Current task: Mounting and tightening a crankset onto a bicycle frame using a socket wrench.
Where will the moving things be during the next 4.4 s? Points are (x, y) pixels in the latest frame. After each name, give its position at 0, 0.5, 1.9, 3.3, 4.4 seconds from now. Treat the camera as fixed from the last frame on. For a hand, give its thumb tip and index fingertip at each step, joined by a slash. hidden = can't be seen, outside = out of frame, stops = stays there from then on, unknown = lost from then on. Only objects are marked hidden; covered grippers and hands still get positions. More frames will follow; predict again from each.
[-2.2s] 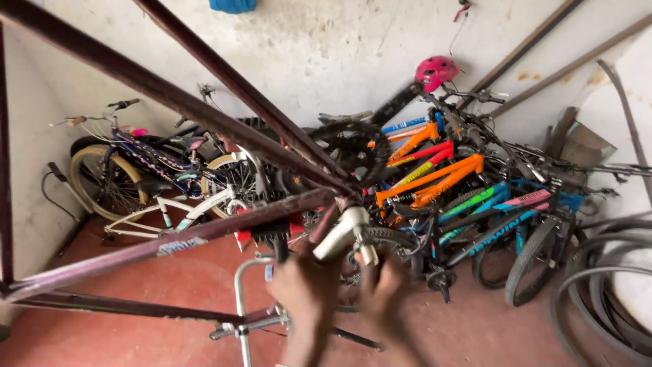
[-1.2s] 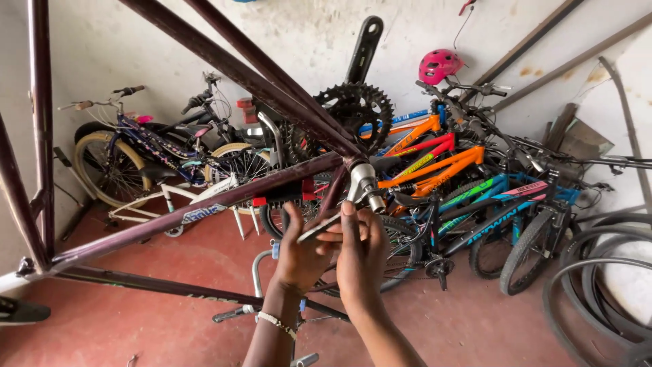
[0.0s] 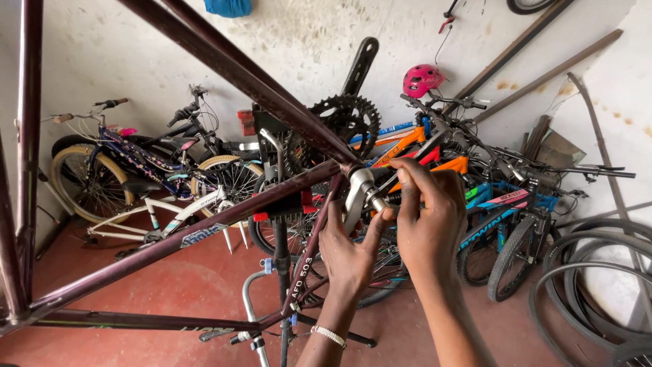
maroon bicycle frame: (234, 214) (234, 214) (234, 214) (231, 218) (204, 263)
crankset with black chainrings and silver arms: (341, 131) (346, 132) (349, 134) (345, 134) (381, 193)
ratchet socket wrench: (397, 183) (392, 212) (394, 230) hidden (294, 312)
left hand: (396, 208)/(360, 206) (382, 220)/(350, 208) (395, 235)/(380, 220) (224, 227)/(186, 221) (130, 290)/(125, 298)
right hand: (402, 173)/(393, 161) (380, 199)/(399, 194) (406, 241)/(392, 273) (337, 228)/(325, 229) (318, 272)/(310, 288)

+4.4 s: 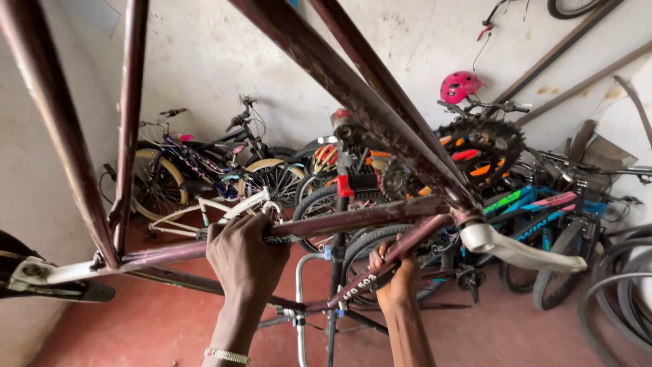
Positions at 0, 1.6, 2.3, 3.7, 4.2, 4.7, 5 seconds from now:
maroon bicycle frame: (306, 226) outside outside outside outside (442, 197) (437, 180)
crankset with black chainrings and silver arms: (474, 158) outside outside outside (161, 314) (259, 177) (272, 170)
ratchet socket wrench: (379, 270) outside hidden outside outside (453, 213) (448, 191)
left hand: (275, 233)/(272, 238) outside outside unknown
right hand: (398, 238)/(393, 250) outside outside outside (414, 360)/(391, 348) (431, 193)/(408, 204) (425, 178)/(403, 170)

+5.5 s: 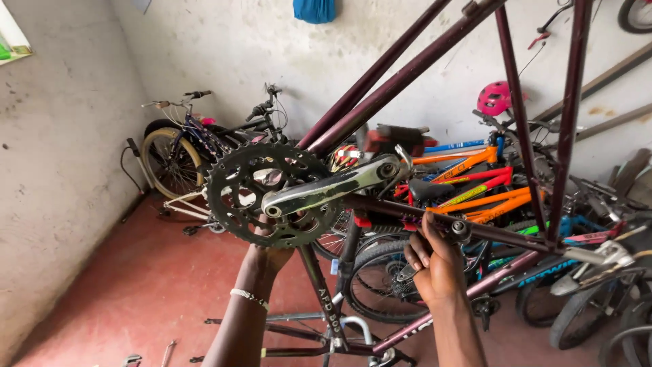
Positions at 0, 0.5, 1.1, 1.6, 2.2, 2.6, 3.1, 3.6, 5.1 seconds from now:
maroon bicycle frame: (448, 222) (459, 223) (445, 227) (427, 256) stops
crankset with black chainrings and silver arms: (273, 198) (278, 216) (271, 212) (267, 221) stops
ratchet socket wrench: (453, 236) (449, 253) (460, 295) (393, 338) outside outside outside outside outside
left hand: (294, 204)/(305, 210) (290, 233)/(297, 235) (282, 231)/(291, 230) (258, 276)/(270, 290) (259, 363)/(271, 347) outside/(269, 353) outside outside outside
right hand: (425, 219)/(429, 231) (438, 222)/(423, 231) (434, 274)/(429, 277) (382, 307)/(370, 313) outside outside outside outside outside

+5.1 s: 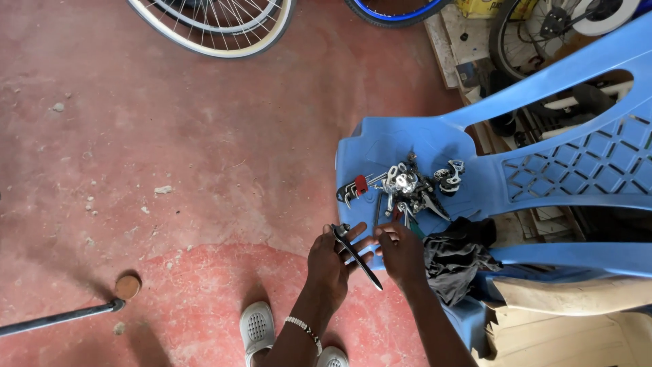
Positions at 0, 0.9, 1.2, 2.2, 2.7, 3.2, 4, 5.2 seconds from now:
ratchet socket wrench: (354, 255) (340, 240) (341, 268) (166, 342) hidden hidden hidden hidden
left hand: (325, 227)/(343, 229) (334, 213)/(343, 218) (335, 238)/(348, 245) (144, 315)/(158, 308) unknown
right hand: (380, 230)/(375, 232) (389, 213)/(396, 203) (430, 227)/(457, 211) (183, 298)/(187, 296) unknown

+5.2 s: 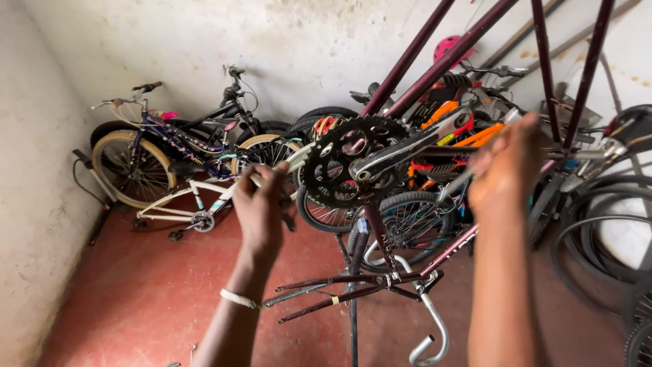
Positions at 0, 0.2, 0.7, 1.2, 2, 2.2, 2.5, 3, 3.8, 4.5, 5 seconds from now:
ratchet socket wrench: (280, 204) (256, 145) hidden hidden hidden hidden (242, 190) (328, 237) (333, 227) (334, 231) (343, 236)
silver L-shaped hex key: (458, 181) (383, 253) (309, 231) (333, 207) (366, 183) (368, 186) (383, 219) (367, 212) (368, 205) (364, 211) (372, 208)
left hand: (288, 165)/(277, 183) (277, 149)/(269, 148) (310, 151)/(301, 161) (303, 141)/(293, 154) (301, 134)/(284, 150) (291, 134)/(281, 152) (260, 186)/(264, 202) (345, 192)/(362, 205) (353, 182)/(370, 184) (355, 190)/(367, 186) (366, 197)/(380, 187)
right hand: (528, 125)/(503, 137) (408, 192)/(393, 200) (357, 183)/(341, 192) (354, 180)/(353, 185) (359, 190)/(367, 198) (366, 193)/(371, 204) (388, 218)/(386, 210) (374, 219)/(373, 209) (367, 236)/(371, 213) (368, 243)/(374, 225) (385, 250)/(407, 232)

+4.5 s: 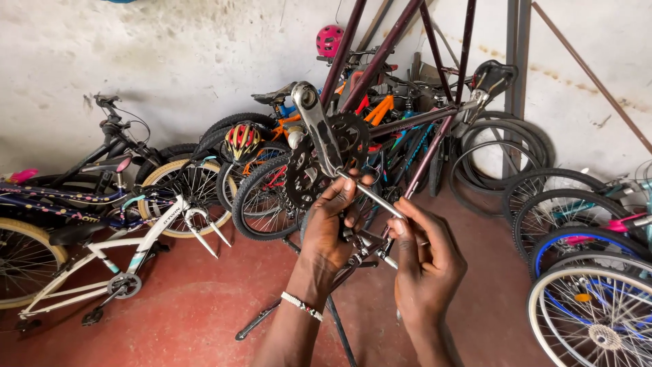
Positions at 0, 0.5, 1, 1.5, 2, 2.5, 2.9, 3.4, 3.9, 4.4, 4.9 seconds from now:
silver L-shaped hex key: (377, 198) (380, 193) (382, 193) (382, 196) (380, 210) stops
left hand: (354, 183)/(361, 176) (364, 186)/(371, 173) (369, 180)/(373, 177) (364, 188)/(370, 169) (363, 183)/(366, 190) (361, 183)/(368, 177) (364, 184)/(367, 179) (363, 182)/(365, 181) (359, 178)/(367, 188) (357, 179)/(361, 182) (349, 178)/(353, 180)
right hand: (403, 222)/(401, 205) (415, 223)/(423, 202) (409, 213)/(415, 196) (398, 197)/(376, 211) (373, 202)/(371, 212) (375, 203)/(374, 214) (375, 193)/(367, 209) (367, 195)/(365, 211) (365, 194)/(368, 202) stops

